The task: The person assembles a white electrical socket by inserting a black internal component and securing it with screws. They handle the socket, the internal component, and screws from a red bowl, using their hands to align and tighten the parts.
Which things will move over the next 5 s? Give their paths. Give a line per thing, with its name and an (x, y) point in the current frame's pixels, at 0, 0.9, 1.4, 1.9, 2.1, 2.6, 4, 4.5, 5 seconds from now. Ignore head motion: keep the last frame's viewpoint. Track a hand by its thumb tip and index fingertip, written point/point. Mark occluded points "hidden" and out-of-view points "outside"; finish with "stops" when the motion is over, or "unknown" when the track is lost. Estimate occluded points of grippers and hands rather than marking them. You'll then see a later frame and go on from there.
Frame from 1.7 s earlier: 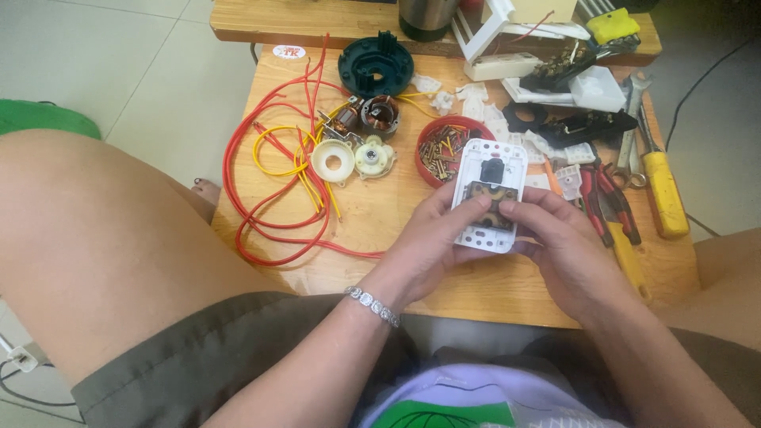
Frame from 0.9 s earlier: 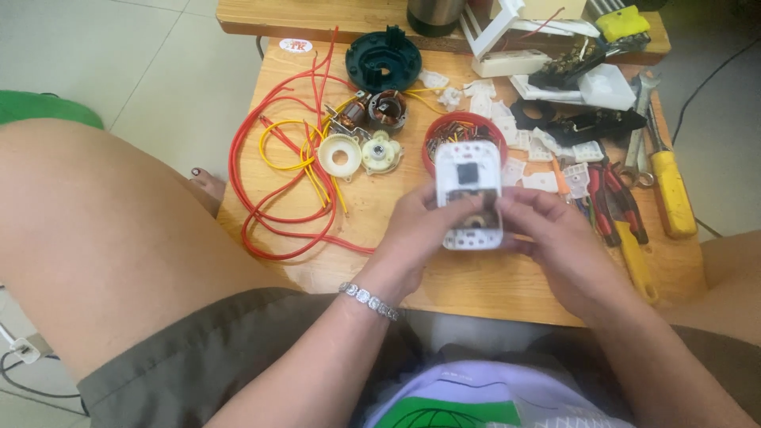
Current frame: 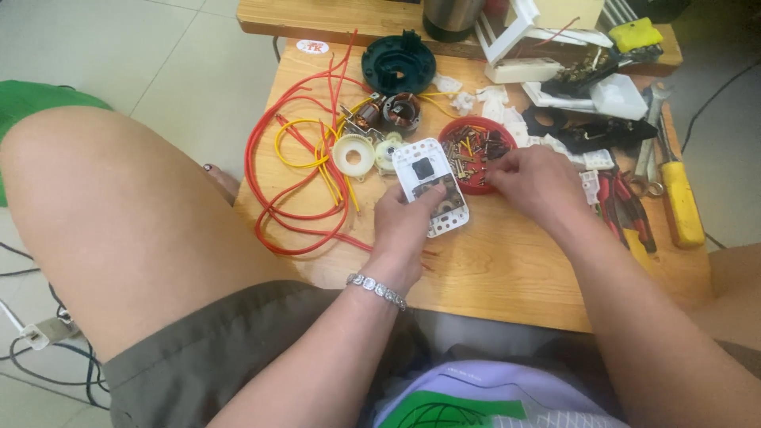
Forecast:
white electrical socket with black insert: (430, 187) (433, 190) (433, 187) (432, 181) (433, 178) (429, 179) (443, 179) stops
left hand: (449, 187)/(431, 185) (451, 188)/(435, 187) (448, 185)/(430, 185) (448, 183)/(427, 179) (448, 183)/(424, 176) (443, 182)/(423, 179) (456, 173)/(441, 175) stops
right hand: (497, 179)/(495, 177) (475, 181)/(482, 182) (472, 180)/(488, 181) (479, 181)/(491, 178) (481, 184)/(495, 180) (484, 187)/(498, 176) (478, 175)/(481, 167) (465, 173)/(469, 170) (468, 168)/(474, 173)

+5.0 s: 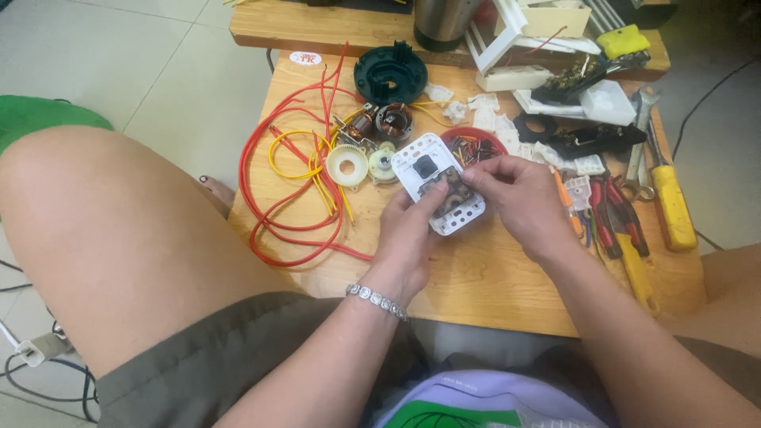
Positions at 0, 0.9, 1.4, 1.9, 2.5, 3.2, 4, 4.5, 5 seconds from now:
white electrical socket with black insert: (439, 183) (439, 180) (436, 179) (438, 179) (443, 185) (439, 181) (435, 172) (437, 168) (443, 171)
left hand: (445, 177)/(434, 180) (447, 182)/(430, 178) (447, 178)/(431, 177) (447, 177)/(432, 176) (456, 185)/(439, 179) (449, 181)/(432, 178) (448, 177)/(430, 169) (451, 178)/(431, 163) (459, 185)/(436, 164)
right hand: (460, 174)/(466, 179) (465, 177)/(464, 169) (474, 174)/(474, 165) (478, 196)/(471, 180) (480, 190)/(472, 181) (483, 180)/(481, 167) (462, 171)/(464, 176) (467, 178)/(469, 174) (471, 183)/(474, 183)

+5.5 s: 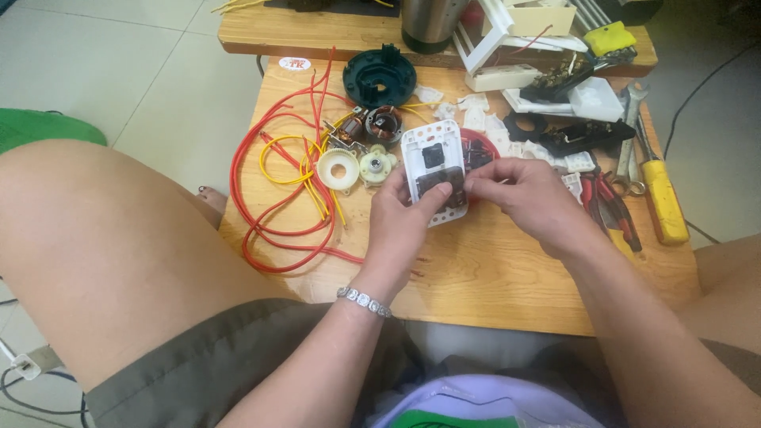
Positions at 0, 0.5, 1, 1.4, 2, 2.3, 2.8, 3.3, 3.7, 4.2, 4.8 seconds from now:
right hand: (466, 186)/(466, 184) (466, 182)/(467, 191) (467, 187)/(464, 187) (464, 178)/(468, 171) (468, 169)/(464, 167) (475, 161)/(476, 162) (462, 177)/(467, 180) (465, 175)/(466, 176) (466, 175)/(466, 176) (465, 178)/(466, 177) (466, 165)/(468, 166)

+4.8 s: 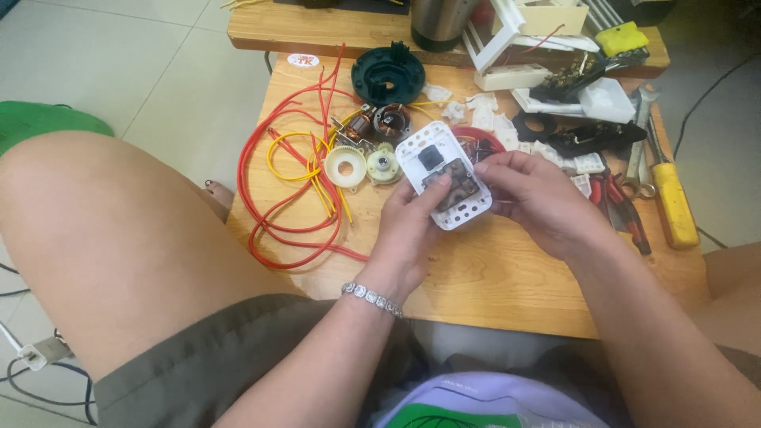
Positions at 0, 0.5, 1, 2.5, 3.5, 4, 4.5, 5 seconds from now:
white electrical socket with black insert: (444, 175) (444, 174) (450, 172) (464, 177) (468, 210) (461, 208) (457, 219) (440, 220)
left hand: (453, 174)/(439, 168) (453, 174)/(441, 169) (456, 172)/(447, 167) (443, 149)/(407, 153) (475, 216)/(461, 196) (472, 201)/(453, 189) (477, 208)/(459, 204) (454, 209)/(439, 206)
right hand: (474, 166)/(476, 167) (474, 171)/(472, 174) (489, 160)/(488, 167) (481, 168)/(490, 132) (488, 198)/(480, 159) (472, 186)/(473, 159) (467, 190)/(474, 162) (497, 186)/(492, 184)

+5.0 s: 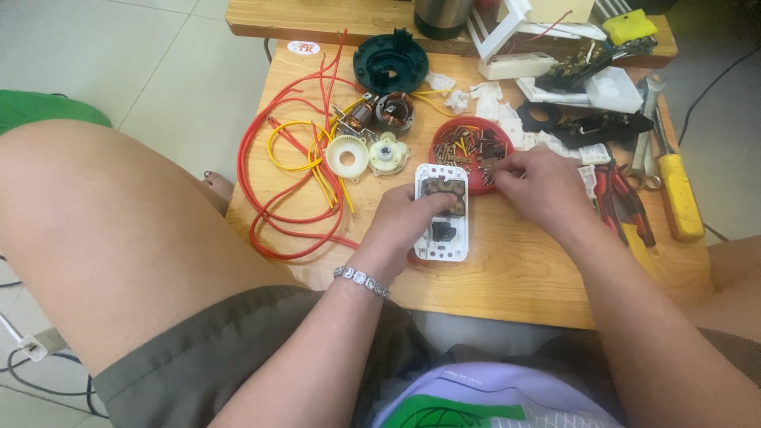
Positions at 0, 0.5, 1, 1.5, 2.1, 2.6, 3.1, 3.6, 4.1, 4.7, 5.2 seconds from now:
right hand: (499, 179)/(494, 176) (511, 185)/(492, 187) (507, 185)/(487, 187) (512, 185)/(483, 190) (514, 183)/(483, 185) (519, 181)/(495, 184) (513, 179)/(481, 180) (518, 179)/(490, 190) (507, 179)/(476, 188) (497, 179)/(491, 180) (499, 177)/(495, 174)

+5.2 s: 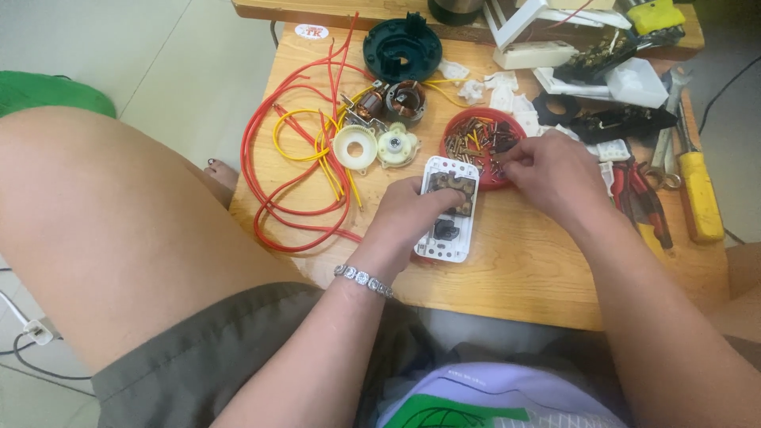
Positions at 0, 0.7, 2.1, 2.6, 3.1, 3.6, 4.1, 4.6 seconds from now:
white electrical socket with black insert: (446, 209) (449, 210) (455, 201) (459, 199) (460, 198) (469, 201) (467, 200) (463, 200)
small metal screw: hidden (491, 164) (474, 173) (477, 170) (478, 170) (482, 170) (487, 169) (483, 174)
left hand: (465, 198)/(445, 192) (467, 200)/(447, 192) (479, 199)/(463, 186) (479, 201)/(465, 183) (481, 199)/(467, 181) (487, 206)/(472, 180) (480, 203)/(472, 180) (482, 200)/(468, 182)
right hand: (513, 171)/(509, 168) (499, 170)/(507, 170) (483, 179)/(479, 177) (488, 178)/(484, 175) (485, 178)/(486, 177) (482, 165)/(493, 176) (499, 168)/(491, 165) (500, 178)/(483, 172)

